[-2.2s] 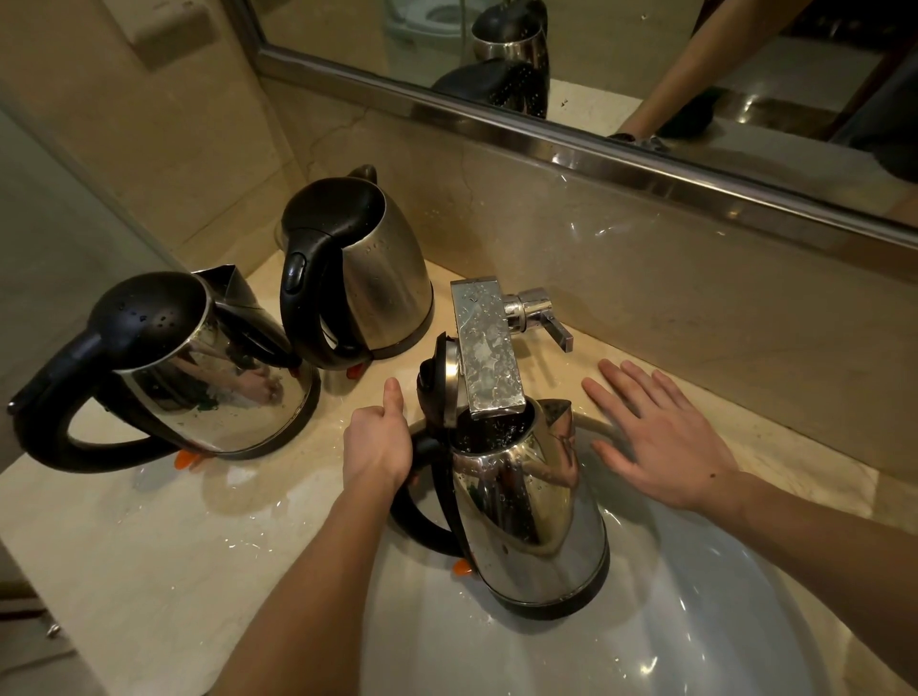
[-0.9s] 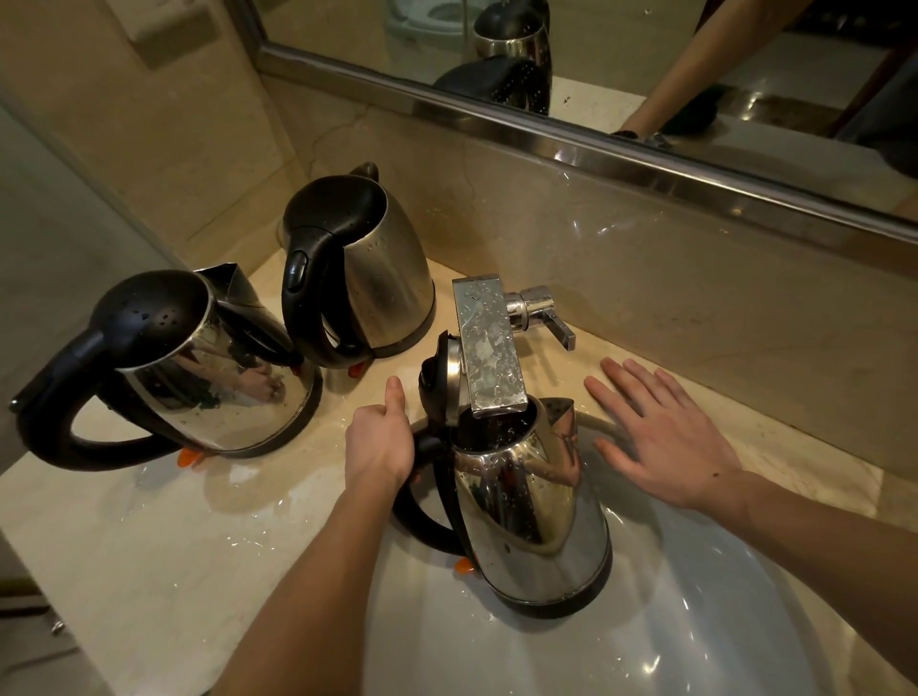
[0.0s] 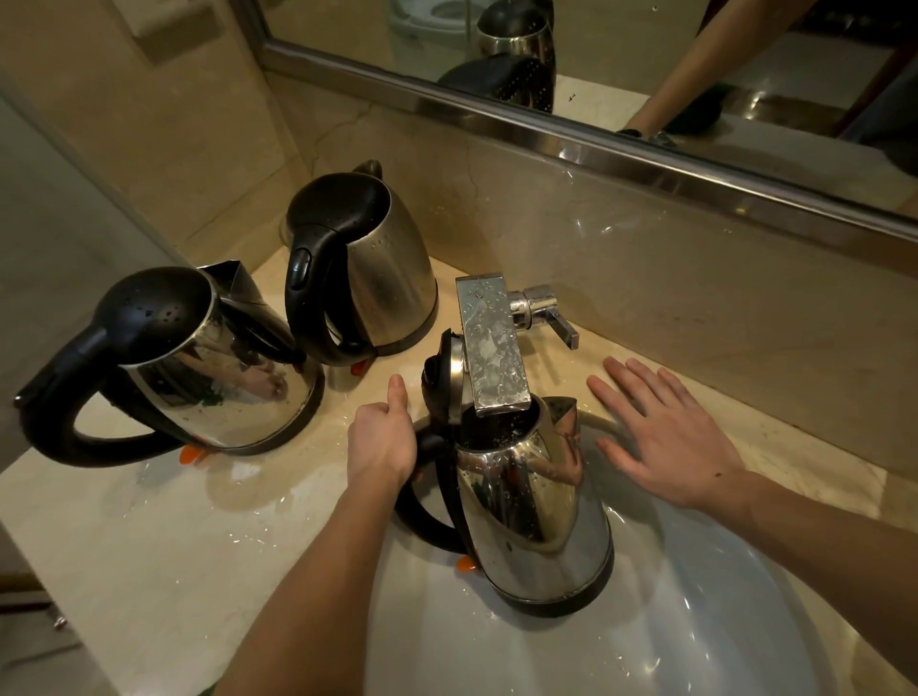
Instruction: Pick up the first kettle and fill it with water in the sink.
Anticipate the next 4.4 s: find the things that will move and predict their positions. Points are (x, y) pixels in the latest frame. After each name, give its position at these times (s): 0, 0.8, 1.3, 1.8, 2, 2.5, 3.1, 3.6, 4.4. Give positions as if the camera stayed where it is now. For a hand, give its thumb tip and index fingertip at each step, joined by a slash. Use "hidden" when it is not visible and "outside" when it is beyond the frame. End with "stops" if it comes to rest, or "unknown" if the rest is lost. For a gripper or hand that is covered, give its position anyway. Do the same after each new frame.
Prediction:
right hand: (598, 430)/(596, 377) (596, 433)/(595, 377) (604, 420)/(593, 368) (613, 400)/(603, 359) (612, 389)/(601, 361) (608, 390)/(602, 367) stops

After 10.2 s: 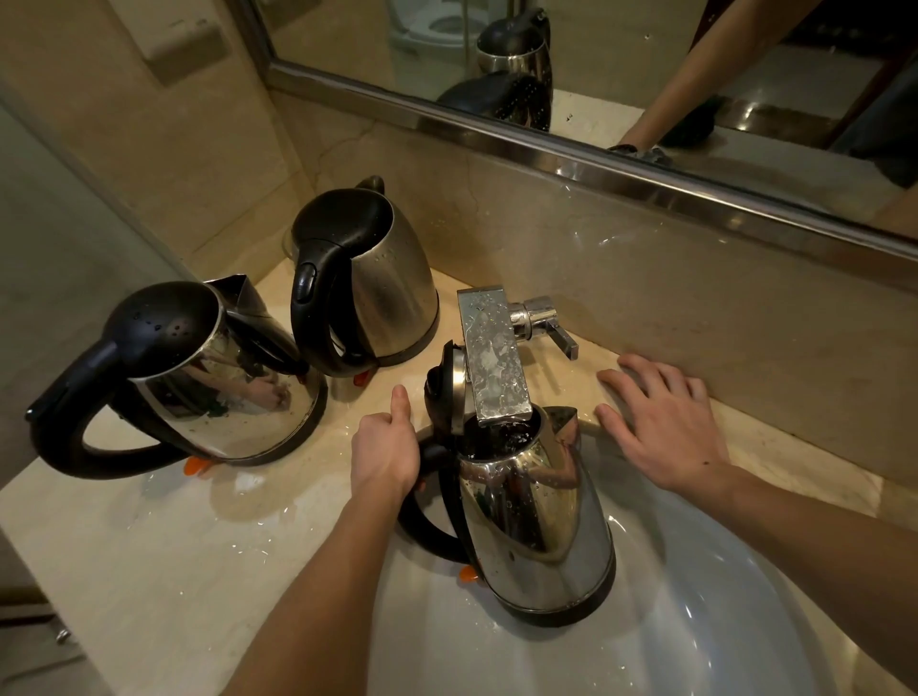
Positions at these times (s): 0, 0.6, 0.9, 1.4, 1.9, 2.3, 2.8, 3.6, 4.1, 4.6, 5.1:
shiny steel kettle with black handle: (519, 509) (520, 510) (520, 510) (520, 510) (520, 510) (520, 508) (518, 508) (519, 508) (517, 508) (517, 506) (500, 501)
left hand: (395, 382)/(408, 436) (394, 383)/(408, 434) (395, 382)/(409, 436) (396, 383)/(409, 434) (394, 382)/(410, 434) (395, 383)/(407, 436) (395, 383)/(406, 436) (393, 382)/(412, 432) (394, 384)/(405, 432) (394, 387)/(406, 434) (395, 388)/(426, 432)
right hand: (601, 402)/(602, 377) (601, 402)/(603, 377) (601, 401)/(603, 377) (602, 402)/(603, 377) (601, 401)/(604, 378) (602, 402)/(603, 375) (604, 401)/(603, 378) (580, 345)/(564, 320) (562, 347)/(558, 325) (587, 369)/(578, 344) (555, 360)/(542, 353)

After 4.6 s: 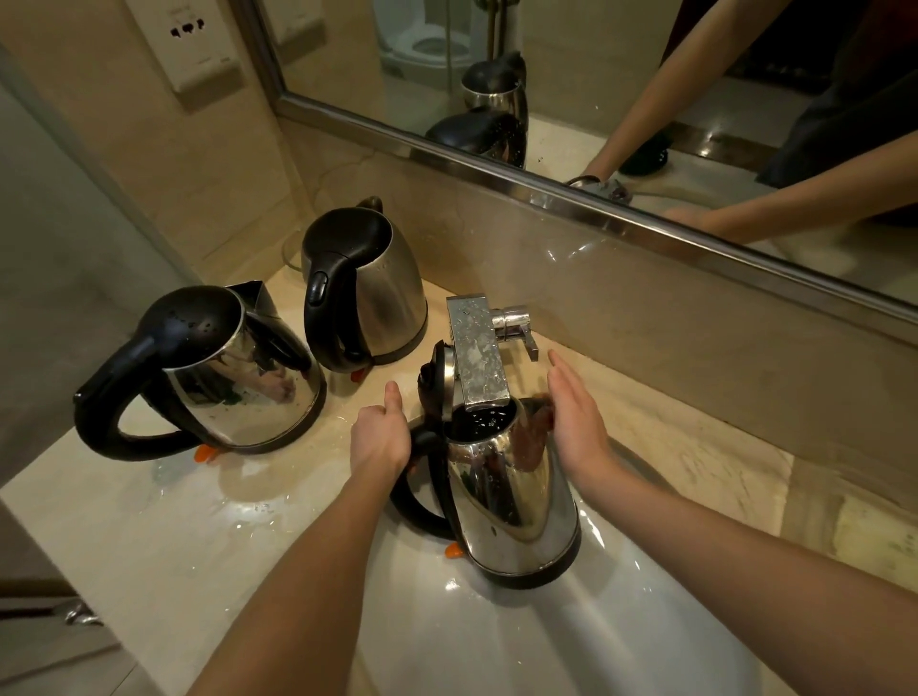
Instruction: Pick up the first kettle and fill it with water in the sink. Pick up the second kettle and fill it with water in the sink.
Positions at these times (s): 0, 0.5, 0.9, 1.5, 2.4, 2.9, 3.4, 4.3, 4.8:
shiny steel kettle with black handle: (496, 485) (482, 478) (484, 485) (463, 532) (214, 663) (132, 581) outside outside outside
left hand: (388, 382)/(400, 423) (390, 382)/(416, 423) (395, 389)/(434, 427) (382, 413)/(393, 467) (140, 394)/(204, 486) outside/(47, 452) outside outside outside
right hand: (555, 365)/(548, 345) (529, 355)/(518, 352) (546, 378)/(550, 366) (568, 409)/(567, 404) (349, 340)/(507, 321) (329, 328)/(407, 343) (5, 277)/(135, 299) outside outside/(58, 297)

